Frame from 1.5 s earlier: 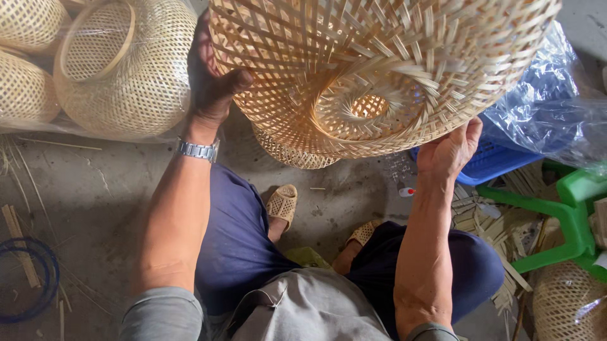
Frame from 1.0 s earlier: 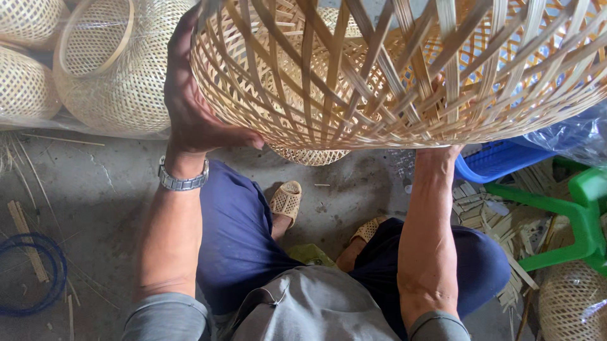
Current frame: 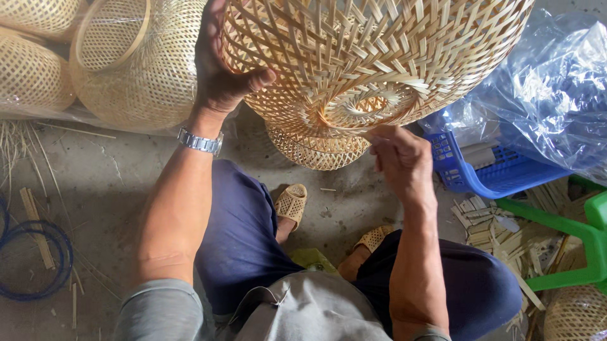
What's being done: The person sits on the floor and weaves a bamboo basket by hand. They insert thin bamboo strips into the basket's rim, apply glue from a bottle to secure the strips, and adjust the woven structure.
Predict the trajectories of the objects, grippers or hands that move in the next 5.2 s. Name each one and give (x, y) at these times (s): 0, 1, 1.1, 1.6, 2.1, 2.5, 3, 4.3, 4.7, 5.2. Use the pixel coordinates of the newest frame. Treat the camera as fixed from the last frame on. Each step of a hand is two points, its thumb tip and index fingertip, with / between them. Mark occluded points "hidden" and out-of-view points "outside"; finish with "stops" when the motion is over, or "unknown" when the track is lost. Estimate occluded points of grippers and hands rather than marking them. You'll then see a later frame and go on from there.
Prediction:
wide woven bamboo basket: (370, 57) (373, 55) (373, 54) (372, 54) (373, 54) (371, 54) (374, 54) (367, 44) (371, 46) (373, 42)
left hand: (275, 82)/outside (273, 87)/outside (270, 88)/outside (271, 88)/outside (273, 90)/outside (269, 91)/outside (272, 90)/outside (254, 60)/(238, 7) (256, 63)/(243, 11) (254, 62)/(242, 10)
right hand: (378, 138)/(370, 134) (346, 132)/(350, 126) (346, 135)/(349, 128) (355, 139)/(350, 131) (352, 146)/(348, 136) (342, 146)/(344, 134) (335, 147)/(340, 133) (363, 126)/(383, 92) (350, 117)/(362, 96) (390, 111)/(415, 83)

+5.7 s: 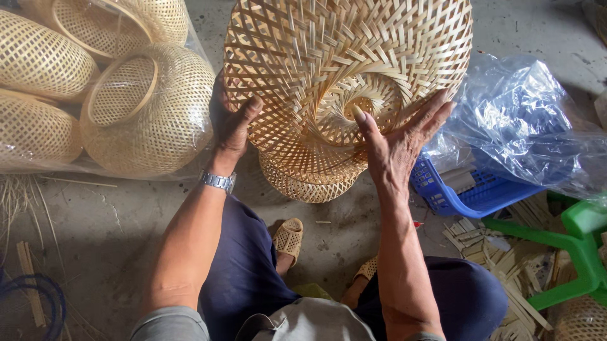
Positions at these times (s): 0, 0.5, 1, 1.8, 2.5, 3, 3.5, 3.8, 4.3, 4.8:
wide woven bamboo basket: (347, 78) (347, 76) (345, 76) (346, 84) (356, 76) (358, 79) (357, 81) (360, 81) stops
left hand: (257, 104)/(242, 62) (251, 101)/(239, 60) (253, 102)/(238, 62) (252, 91)/(251, 73) (259, 107)/(252, 68) (255, 111)/(252, 68) (238, 122)/(240, 75) (258, 101)/(255, 75) (265, 110)/(261, 76) (263, 106)/(264, 78)
right hand: (357, 115)/(448, 91) (353, 111)/(446, 87) (350, 114)/(444, 82) (398, 116)/(460, 91) (369, 123)/(466, 96) (377, 115)/(467, 92) (451, 130)/(484, 108) (361, 121)/(361, 91) (363, 119)/(361, 81) (367, 123)/(357, 80)

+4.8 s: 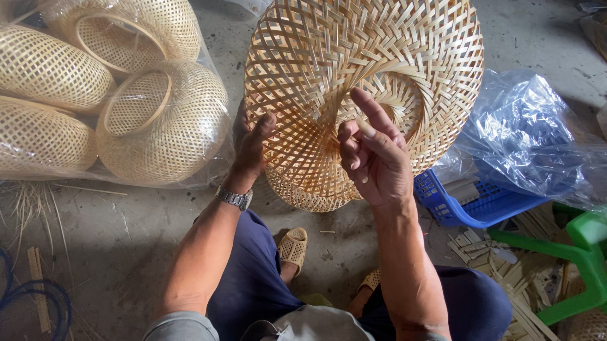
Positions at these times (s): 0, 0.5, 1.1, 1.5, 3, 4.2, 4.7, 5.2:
wide woven bamboo basket: (363, 93) (355, 91) (373, 96) (383, 96) (375, 96) (355, 112) (321, 104) (248, 101)
left hand: (268, 115)/(269, 89) (246, 110)/(250, 91) (244, 111)/(252, 96) (240, 111)/(256, 95) (256, 142)/(249, 95) (232, 171)/(207, 142) (244, 168)/(224, 138) (188, 133)/(197, 99)
right hand: (367, 129)/(356, 89) (506, 139)/(493, 121) (462, 150)/(492, 114) (470, 147)/(494, 106) (532, 73)/(502, 40) (519, 31)/(505, 15) (507, 32)/(501, 18) (463, 130)/(461, 110)

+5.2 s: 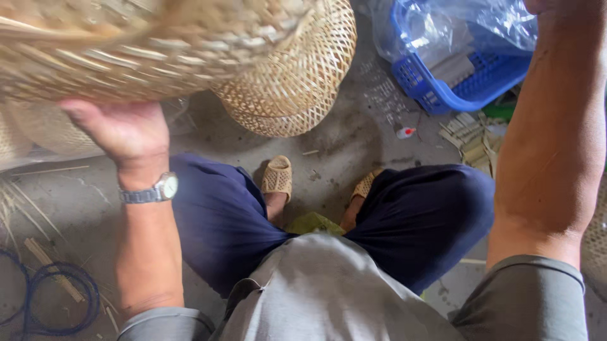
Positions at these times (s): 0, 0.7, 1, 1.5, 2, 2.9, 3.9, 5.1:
wide woven bamboo basket: (147, 45) (146, 26) (144, 25) (141, 24) (236, 18) (309, 34) (326, 46) (346, 45)
small white glue bottle with red nozzle: (405, 133) (405, 133) (404, 132) (430, 124) (435, 146) hidden (134, 279) hidden
left hand: (68, 115)/(72, 58) (63, 86)/(80, 23) unknown
right hand: (449, 32)/(445, 1) (393, 151)/(413, 137) (387, 143)/(408, 135) (411, 138)/(418, 132) (457, 138)/(481, 101) (383, 177)/(403, 150) (358, 152)/(365, 130) (336, 160)/(346, 130)

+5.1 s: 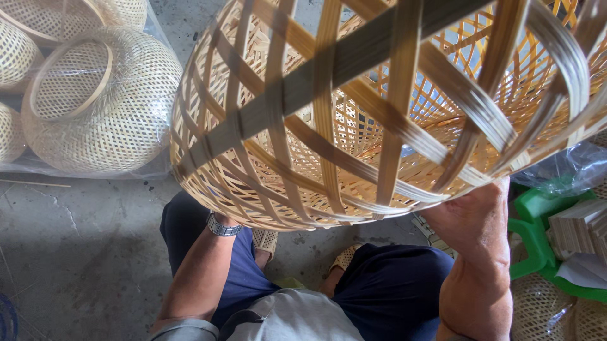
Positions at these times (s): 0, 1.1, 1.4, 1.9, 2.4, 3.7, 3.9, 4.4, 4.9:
wide woven bamboo basket: (379, 104) (375, 102) (381, 103) (384, 101) (382, 95) (386, 93) (383, 93) (386, 89) (333, 54)
small white glue bottle with red nozzle: hidden hidden hidden hidden (444, 187) (436, 188) (435, 188) (441, 181) (489, 153)
left hand: (255, 190)/(240, 161) (255, 188)/(242, 161) (257, 186)/(242, 161) (256, 183)/(243, 160) (257, 180)/(244, 158) (256, 178)/(245, 159) (256, 177)/(244, 158) (259, 176)/(242, 155) (263, 169)/(235, 122)
right hand: (405, 180)/(417, 158) (408, 174)/(418, 151) (408, 170)/(420, 148) (409, 174)/(419, 156) (408, 172)/(419, 167) (396, 177)/(408, 170) (393, 178)/(408, 165) (404, 169)/(414, 163) (476, 166)/(492, 133)

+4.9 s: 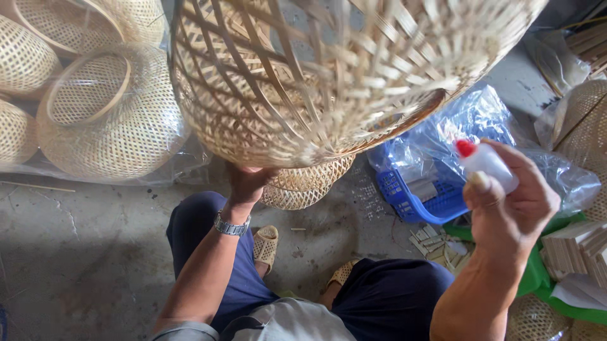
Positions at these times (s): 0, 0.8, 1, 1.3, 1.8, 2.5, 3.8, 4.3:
wide woven bamboo basket: (346, 74) (371, 87) (358, 92) (337, 97) (316, 108) (374, 117) (349, 101) (358, 100)
small white glue bottle with red nozzle: (487, 166) (517, 71) (486, 97) (451, 118) (417, 138) hidden (413, 182) (385, 175)
left hand: (276, 174)/(252, 129) (259, 126)/(268, 99) (253, 137)/(262, 102) (262, 160)/(240, 102) (270, 98)/(250, 39) (365, 167)/(349, 56) (324, 136)/(303, 51) (319, 149)/(288, 57)
right hand: (475, 177)/(489, 149) (521, 73)/(500, 74) (487, 98)/(468, 98) (452, 119)/(430, 117) (428, 135)/(412, 131) (389, 142)/(380, 136) (413, 182)/(418, 174) (376, 172)/(386, 168)

